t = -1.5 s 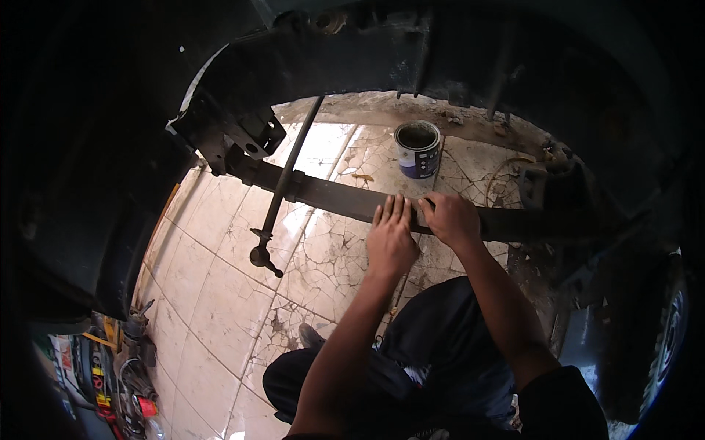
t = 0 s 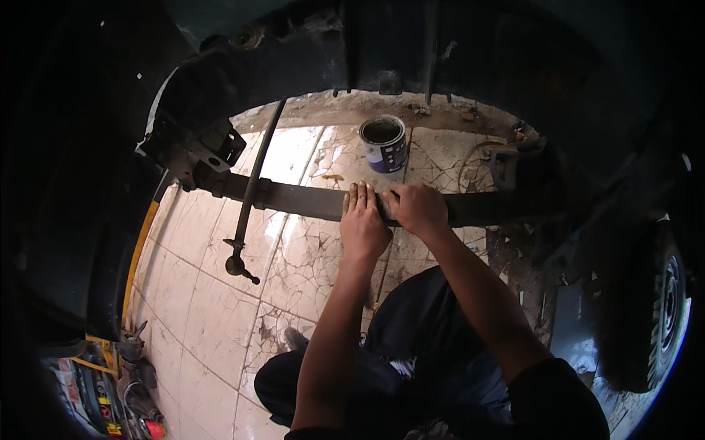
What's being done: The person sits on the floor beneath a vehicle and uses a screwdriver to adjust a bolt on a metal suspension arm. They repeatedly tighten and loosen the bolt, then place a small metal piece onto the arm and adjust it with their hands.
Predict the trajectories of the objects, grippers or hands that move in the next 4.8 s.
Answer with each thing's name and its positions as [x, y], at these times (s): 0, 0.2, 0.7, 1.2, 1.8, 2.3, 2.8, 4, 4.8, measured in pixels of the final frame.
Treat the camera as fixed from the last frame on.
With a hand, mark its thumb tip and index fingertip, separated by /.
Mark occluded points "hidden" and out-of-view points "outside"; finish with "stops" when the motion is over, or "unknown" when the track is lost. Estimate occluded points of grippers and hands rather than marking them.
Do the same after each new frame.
small brown piece of sandpaper: hidden [370, 194] [369, 196] [363, 190] hidden hidden hidden [257, 291] [345, 261]
left hand: [376, 219]/[369, 185] [376, 236]/[373, 198] [374, 236]/[369, 198] [372, 235]/[365, 198] [367, 283]/[362, 258] [373, 246]/[370, 230] [379, 208]/[376, 198] [253, 271]/[255, 279] [340, 264]/[345, 256]
right hand: [388, 194]/[398, 195] [391, 190]/[402, 193] [388, 190]/[400, 195] [386, 191]/[398, 196] [387, 189]/[401, 196] [389, 186]/[402, 188] [392, 185]/[409, 191] [381, 179]/[396, 182] [382, 184]/[397, 189]

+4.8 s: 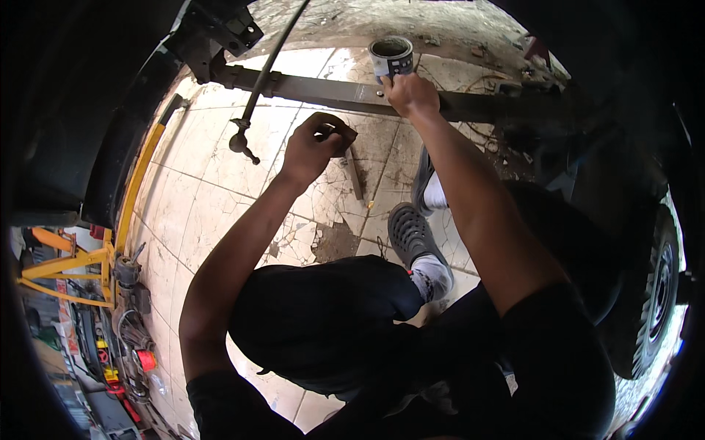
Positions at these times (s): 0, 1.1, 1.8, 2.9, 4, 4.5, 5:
small brown piece of sandpaper: [343, 133] [347, 82] hidden hidden [369, 86] hidden hidden
left hand: [338, 135]/[344, 130] [351, 96]/[352, 85] [358, 110]/[357, 76] [370, 129]/[372, 88] [376, 103]/[373, 84] [390, 110]/[373, 77] [400, 118]/[381, 77]
right hand: [384, 79]/[399, 88] [383, 94]/[401, 90] [376, 97]/[396, 91] [380, 93]/[399, 86] [377, 89]/[397, 90] [378, 92]/[401, 92] [383, 91]/[402, 88]

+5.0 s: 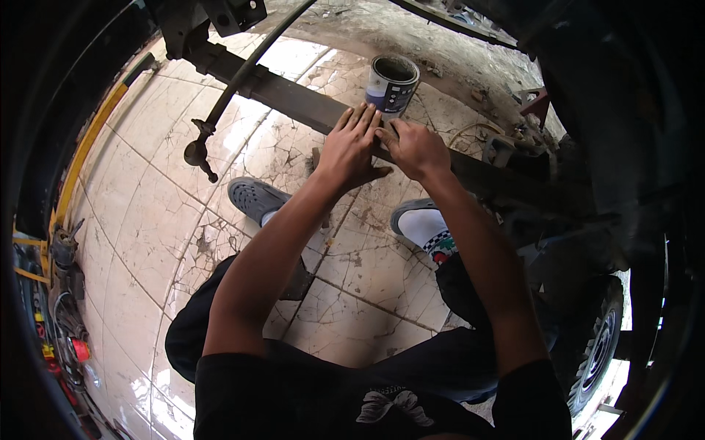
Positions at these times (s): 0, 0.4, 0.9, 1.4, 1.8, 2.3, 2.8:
small brown piece of sandpaper: hidden hidden [362, 118] [312, 188] [268, 260] [196, 348] [220, 287]
left hand: [385, 164]/[378, 112] [379, 167]/[377, 116] [367, 158]/[370, 122] [350, 142]/[353, 136] [278, 262]/[270, 260] [201, 352]/[195, 342] [238, 289]/[241, 296]
right hand: [377, 132]/[397, 129] [378, 131]/[395, 128] [377, 131]/[396, 125] [374, 125]/[393, 126] [385, 122]/[397, 117] [389, 155]/[392, 132] [446, 231]/[440, 180]

